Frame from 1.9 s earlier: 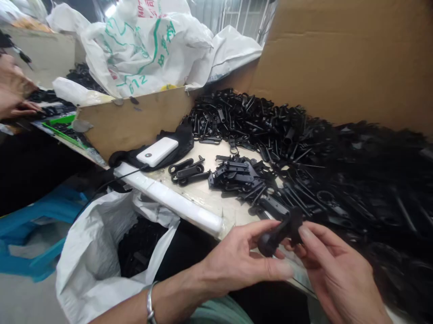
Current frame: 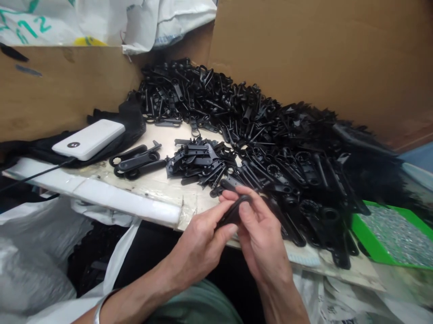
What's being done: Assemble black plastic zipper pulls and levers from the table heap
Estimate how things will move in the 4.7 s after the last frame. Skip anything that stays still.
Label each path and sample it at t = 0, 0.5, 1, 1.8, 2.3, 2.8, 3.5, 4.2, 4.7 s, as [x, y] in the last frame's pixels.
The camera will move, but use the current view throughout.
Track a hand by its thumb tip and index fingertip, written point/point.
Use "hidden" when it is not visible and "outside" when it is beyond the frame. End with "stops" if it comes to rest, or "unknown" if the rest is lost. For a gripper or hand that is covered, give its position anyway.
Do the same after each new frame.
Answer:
black plastic ring-ended lever: [233, 212] [234, 207] [224, 217] [139, 180] [135, 180] stops
flat black plastic cover: [235, 210] [236, 205] [225, 215] hidden hidden hidden hidden hidden hidden
black plastic ring-ended lever: hidden hidden hidden hidden hidden [306, 185] [269, 199] [261, 202] [263, 204]
flat black plastic cover: hidden hidden hidden hidden [327, 213] [334, 232] [279, 192] [261, 195] [261, 203]
left hand: [236, 223]/[242, 197] [234, 217]/[244, 198] [230, 226]/[241, 211] [155, 174]/[156, 167] [272, 204]/[278, 204] [290, 194]/[294, 194] [263, 202]/[272, 191] [267, 212]/[270, 190] [258, 212]/[267, 204]
right hand: [242, 199]/[238, 189] [240, 201]/[239, 192] [236, 202]/[225, 201] [238, 192]/[231, 191] [320, 215]/[329, 204] [334, 236]/[335, 225] [278, 205]/[285, 190] [270, 205]/[263, 187] [275, 192]/[269, 180]

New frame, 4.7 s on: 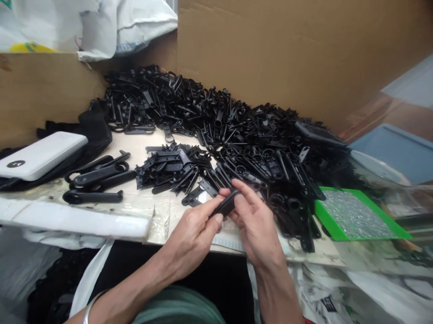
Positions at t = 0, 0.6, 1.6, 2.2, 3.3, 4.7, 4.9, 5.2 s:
black plastic ring-ended lever: [225, 205] [224, 217] [114, 162] [105, 161] stops
flat black plastic cover: [227, 204] [226, 216] hidden hidden hidden hidden hidden hidden
black plastic ring-ended lever: hidden hidden [249, 216] [206, 241] [192, 214] [197, 211] [196, 211] [199, 218]
flat black plastic cover: hidden hidden [202, 206] [202, 206] [206, 213] [199, 207] [198, 208] [201, 216]
left hand: [224, 214]/[234, 205] [230, 223]/[236, 208] [112, 176]/[112, 158] [205, 219]/[210, 237] [198, 218]/[201, 196] [203, 222]/[204, 196] [196, 218]/[200, 198] [203, 223]/[209, 203]
right hand: [237, 193]/[235, 181] [234, 208]/[233, 195] [256, 228]/[254, 221] [224, 231]/[216, 230] [211, 219]/[209, 219] [205, 213]/[201, 225] [205, 213]/[204, 219] [208, 203]/[203, 192]

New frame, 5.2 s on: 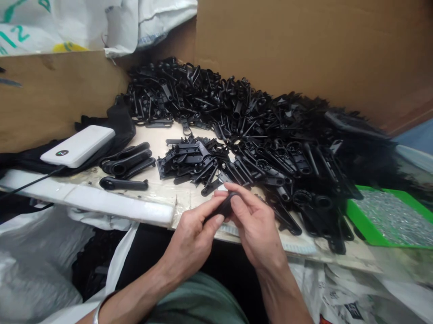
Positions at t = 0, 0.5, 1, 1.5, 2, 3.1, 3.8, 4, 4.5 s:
black plastic ring-ended lever: [223, 208] [223, 208] [223, 207] [224, 218] [225, 197] [236, 212] [204, 186] [145, 154] [124, 155]
flat black plastic cover: [225, 206] [225, 206] [223, 205] [225, 217] [226, 194] hidden hidden hidden hidden
black plastic ring-ended lever: hidden hidden hidden hidden hidden [267, 206] [267, 206] [273, 212] [229, 214]
left hand: [226, 213]/[231, 194] [226, 215]/[233, 200] [227, 215]/[230, 202] [231, 222]/[239, 218] [228, 202]/[235, 188] [234, 221]/[246, 220] [193, 205]/[202, 180] [142, 168]/[143, 148] [162, 175]/[165, 163]
right hand: [232, 194]/[226, 183] [236, 196]/[230, 190] [239, 197]/[238, 190] [232, 207]/[229, 201] [224, 208]/[235, 195] [227, 214]/[234, 208] [242, 207]/[245, 192] [275, 214]/[275, 206] [245, 221]/[236, 219]

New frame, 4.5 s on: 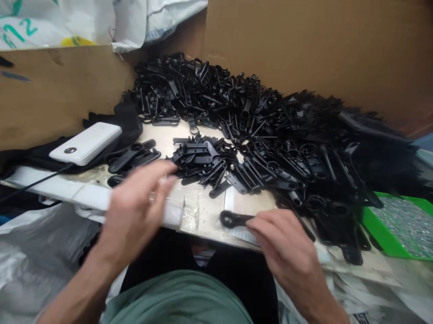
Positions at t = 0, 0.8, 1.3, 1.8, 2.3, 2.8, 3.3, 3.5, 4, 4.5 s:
black plastic ring-ended lever: [240, 220] [203, 201] [214, 196] [218, 195] [221, 192] [224, 204] [228, 207] [232, 205] [228, 191] [222, 194]
flat black plastic cover: hidden hidden [234, 203] [229, 189] [226, 189] [225, 202] [226, 204] [230, 202] hidden hidden
left hand: [171, 177]/[174, 164] [201, 193]/[216, 187] [222, 204]/[224, 181] [225, 204]/[226, 178] [222, 199]/[227, 181] [227, 209]/[231, 191] [233, 209]/[238, 197] [236, 209]/[238, 193] [238, 202]/[230, 185] [232, 196]/[231, 191]
right hand: [257, 227]/[248, 225] [222, 193]/[217, 189] [239, 198]/[235, 194] [233, 190]/[228, 189] [234, 191]/[229, 185] [233, 187]/[229, 171] [236, 191]/[233, 187] [246, 187]/[241, 185] [247, 196]/[245, 191] [230, 207]/[225, 205]

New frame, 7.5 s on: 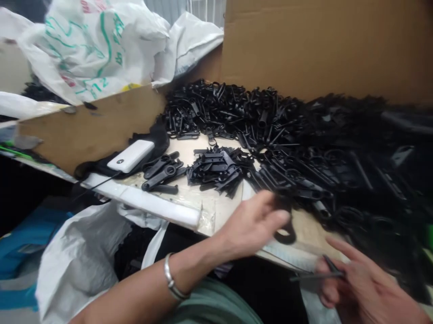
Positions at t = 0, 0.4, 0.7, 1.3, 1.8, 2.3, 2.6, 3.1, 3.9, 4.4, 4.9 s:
black plastic ring-ended lever: [284, 219] [258, 217] [257, 222] [260, 218] [259, 221] [195, 175] [155, 162] hidden hidden hidden hidden
flat black plastic cover: [317, 276] [283, 242] [262, 218] [263, 215] [261, 219] hidden hidden hidden hidden hidden hidden
pile of flat black plastic covers: [218, 168] [218, 168] [218, 168] [218, 168] [218, 168] [218, 168] [218, 166] [226, 166] [232, 174] [233, 174] [234, 171]
left hand: [292, 215]/[293, 212] [262, 210]/[273, 213] [263, 213]/[281, 219] [271, 230]/[279, 224] [262, 233]/[274, 233] [187, 188]/[198, 174] [147, 168]/[155, 160] [162, 169]/[167, 164] [164, 172]/[166, 165] unknown
right hand: [328, 249]/[320, 239] [289, 225]/[287, 212] [267, 205]/[263, 199] [271, 205]/[262, 198] [264, 213]/[260, 204] [225, 179]/[221, 172] [184, 184]/[187, 164] [208, 185]/[207, 170] [209, 172]/[206, 169] [219, 165]/[216, 157] [280, 196]/[278, 184]

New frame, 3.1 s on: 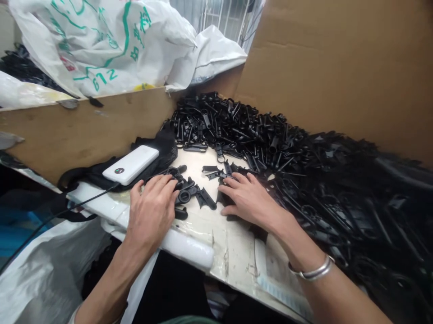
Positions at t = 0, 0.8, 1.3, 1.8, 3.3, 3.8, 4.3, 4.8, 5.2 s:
pile of flat black plastic covers: [238, 188] [243, 198] [251, 202] stops
black plastic ring-ended lever: hidden hidden hidden [293, 218] [255, 261] [253, 252] [263, 259] [263, 250] [273, 259]
flat black plastic cover: hidden hidden hidden hidden [283, 221] [293, 239] [266, 250] [266, 247] [276, 256]
right hand: [223, 211]/[221, 193] [223, 195]/[219, 191] [243, 194]/[238, 184] [302, 236]/[300, 222] [288, 221]/[291, 207] [298, 238]/[300, 223] [276, 249]/[269, 231] [274, 253]/[270, 233] [276, 251]/[269, 237]

